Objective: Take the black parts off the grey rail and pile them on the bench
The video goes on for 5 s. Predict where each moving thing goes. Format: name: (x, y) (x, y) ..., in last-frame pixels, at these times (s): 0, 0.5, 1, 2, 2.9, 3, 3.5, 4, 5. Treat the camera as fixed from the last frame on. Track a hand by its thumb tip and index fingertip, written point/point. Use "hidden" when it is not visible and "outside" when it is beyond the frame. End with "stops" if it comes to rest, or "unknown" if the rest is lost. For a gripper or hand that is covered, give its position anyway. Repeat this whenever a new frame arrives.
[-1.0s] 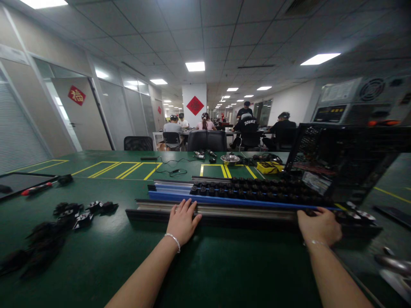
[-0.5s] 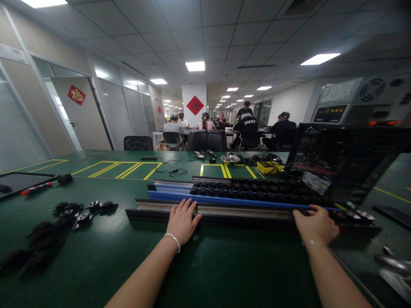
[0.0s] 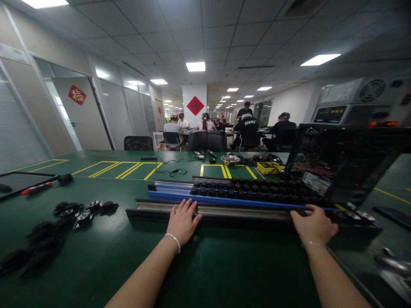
black plastic part with metal plate: (304, 212) (300, 212) (298, 212) (292, 211) (284, 211) (284, 211) (279, 210) (276, 210) (269, 211)
right hand: (293, 210)/(304, 207) (291, 210)/(301, 206) (289, 211)/(298, 205) (285, 212)/(292, 204) (278, 212)/(284, 205) (278, 211)/(283, 204) (272, 211)/(277, 204) (270, 211)/(275, 204) (261, 211)/(266, 205)

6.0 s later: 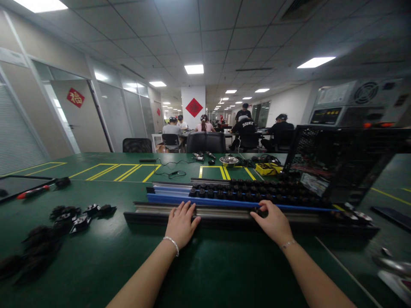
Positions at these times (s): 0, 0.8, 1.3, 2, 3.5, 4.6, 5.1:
black plastic part with metal plate: (262, 212) (255, 211) (253, 211) (242, 212) (232, 212) (226, 212) (223, 211)
right hand: (254, 213)/(259, 207) (249, 214)/(254, 209) (248, 214)/(252, 211) (247, 216)/(248, 218) (239, 221)/(235, 217) (236, 224)/(230, 217) (234, 227)/(227, 216)

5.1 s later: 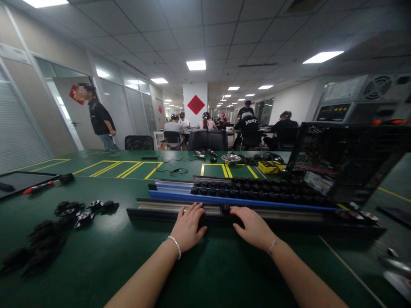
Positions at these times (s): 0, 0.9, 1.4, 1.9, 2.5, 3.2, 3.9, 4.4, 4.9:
black plastic part with metal plate: (225, 209) (224, 209) (224, 209) (224, 209) (218, 209) (213, 210) (213, 209) (211, 208) (209, 208)
left hand: (204, 227)/(205, 213) (206, 229)/(210, 213) (206, 229)/(210, 213) (207, 230)/(211, 214) (207, 231)/(213, 213) (211, 232)/(219, 211) (215, 234)/(220, 208) (212, 232)/(218, 209) (211, 231)/(217, 209)
right hand: (236, 225)/(229, 214) (235, 225)/(228, 212) (235, 225)/(228, 212) (235, 225)/(228, 213) (231, 231)/(222, 214) (229, 231)/(219, 210) (232, 226)/(227, 208) stops

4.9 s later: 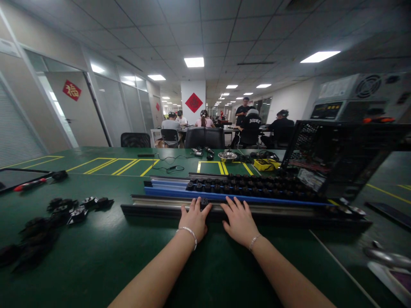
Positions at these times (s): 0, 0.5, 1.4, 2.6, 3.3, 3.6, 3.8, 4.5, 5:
black plastic part with metal plate: (204, 204) (203, 203) (197, 203) (187, 202) (177, 202) (175, 202) (171, 201) (165, 201) (159, 201)
left hand: (204, 225)/(211, 204) (204, 223)/(211, 204) (199, 221)/(204, 204) (190, 218)/(194, 204) (180, 217)/(184, 203) (176, 217)/(181, 203) (174, 216)/(178, 202) (169, 215)/(172, 202) (164, 215)/(167, 202)

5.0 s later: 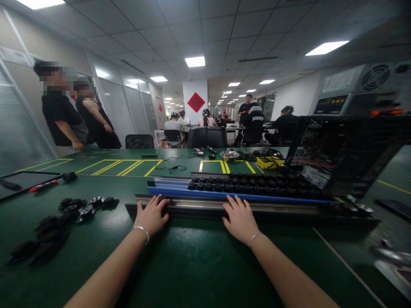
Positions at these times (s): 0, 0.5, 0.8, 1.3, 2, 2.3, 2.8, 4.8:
black plastic part with metal plate: (161, 200) (160, 200) (157, 199) (153, 200) (146, 199) (144, 199) (140, 199) hidden
left hand: (166, 213)/(169, 200) (165, 213)/(167, 200) (162, 213)/(165, 200) (159, 213)/(162, 200) (152, 214)/(154, 200) (149, 213)/(151, 200) (147, 213)/(148, 199) unknown

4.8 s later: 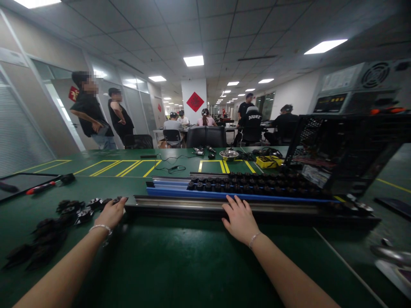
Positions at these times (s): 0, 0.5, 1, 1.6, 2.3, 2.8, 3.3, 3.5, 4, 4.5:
black plastic part with metal plate: (343, 206) (343, 206) (343, 206) (333, 205) (325, 207) (322, 207) (320, 206) (319, 207) (312, 206) (308, 205)
right hand: (224, 218)/(222, 208) (224, 218)/(222, 207) (223, 217)/(222, 207) (308, 200)/(332, 196) (314, 204)/(331, 201) unknown

